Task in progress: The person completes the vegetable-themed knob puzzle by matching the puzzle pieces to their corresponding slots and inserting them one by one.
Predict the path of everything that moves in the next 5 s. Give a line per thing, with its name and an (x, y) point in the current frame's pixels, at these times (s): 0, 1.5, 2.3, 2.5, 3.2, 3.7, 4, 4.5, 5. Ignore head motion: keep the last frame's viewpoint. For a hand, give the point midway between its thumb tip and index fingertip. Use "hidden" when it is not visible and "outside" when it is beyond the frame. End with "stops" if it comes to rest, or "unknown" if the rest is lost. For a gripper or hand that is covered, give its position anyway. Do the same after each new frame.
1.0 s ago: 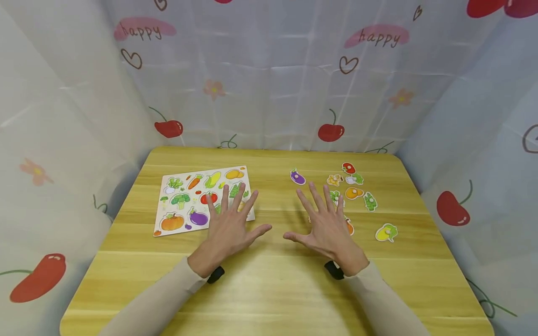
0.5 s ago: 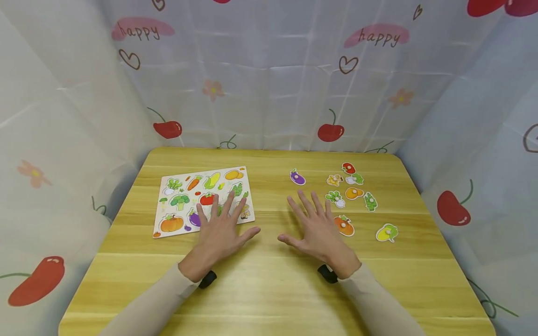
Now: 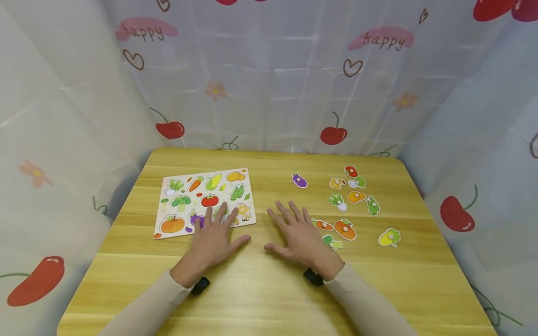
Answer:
vegetable puzzle board: (206, 203) (233, 205) (264, 209) stops
white radish puzzle piece: (338, 202) (338, 202) (338, 202) (338, 202) (338, 202) (335, 203) (335, 205) (329, 204) (299, 195)
left hand: (245, 222) (229, 222) (229, 226) stops
right hand: (269, 227) (279, 234) (310, 238) (312, 237) (337, 206) (338, 205) (338, 207) (331, 204) (303, 195)

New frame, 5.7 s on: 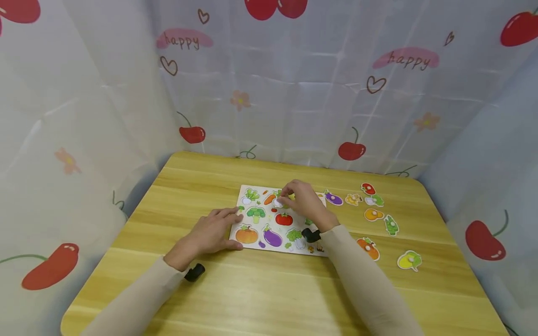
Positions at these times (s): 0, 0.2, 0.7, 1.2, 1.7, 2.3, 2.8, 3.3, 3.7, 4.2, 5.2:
white radish puzzle piece: (278, 200) (269, 197) (250, 196) stops
right hand: (282, 200) (272, 197) (253, 196) (250, 198) (250, 198) (249, 198) (253, 198) (266, 194) (285, 197) (317, 209) (340, 241)

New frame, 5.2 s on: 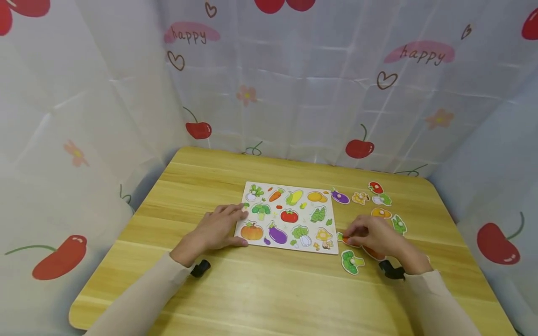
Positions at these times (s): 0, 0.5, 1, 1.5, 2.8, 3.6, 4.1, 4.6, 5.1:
orange carrot puzzle piece: (347, 238) (348, 238) (348, 229) (341, 216) (294, 192) (275, 195) stops
right hand: (346, 240) (349, 241) (350, 230) (343, 218) (296, 193) (278, 194) stops

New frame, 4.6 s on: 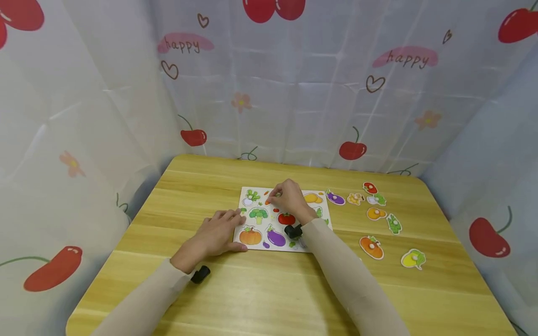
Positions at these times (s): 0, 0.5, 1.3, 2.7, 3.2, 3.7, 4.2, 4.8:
yellow corn puzzle piece: (413, 259) (413, 259) (413, 259) (413, 259) (413, 259) (413, 259) (411, 257) (402, 249)
right hand: (271, 200) (271, 199) (279, 198) (326, 201) (364, 216) (400, 237) (411, 252) (404, 249)

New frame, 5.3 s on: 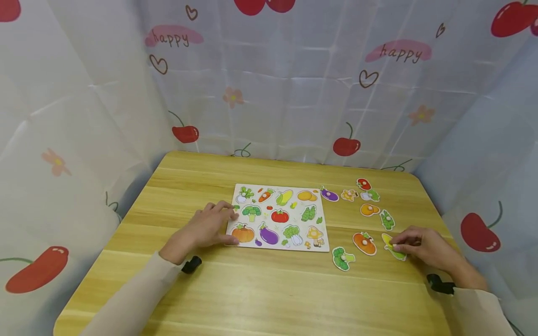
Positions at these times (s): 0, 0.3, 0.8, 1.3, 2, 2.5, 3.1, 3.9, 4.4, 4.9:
yellow corn puzzle piece: (394, 246) (395, 247) (393, 244) (382, 232) (353, 216) (334, 208) (314, 199) (288, 199) (283, 199) (282, 199)
right hand: (395, 246) (395, 247) (394, 244) (383, 234) (357, 218) (337, 208) (318, 199) (292, 197) (286, 197) (285, 196)

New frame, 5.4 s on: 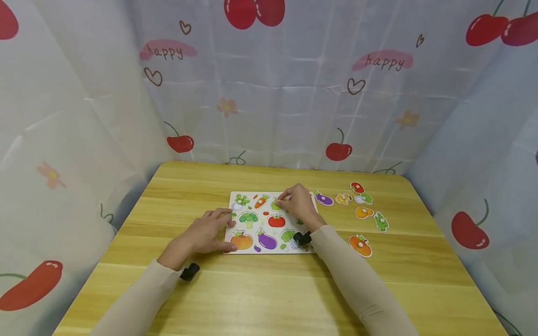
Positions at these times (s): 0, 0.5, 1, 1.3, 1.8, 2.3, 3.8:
right hand: (280, 202) (279, 202) (282, 202) (286, 201) (300, 198) (320, 198) (363, 212)

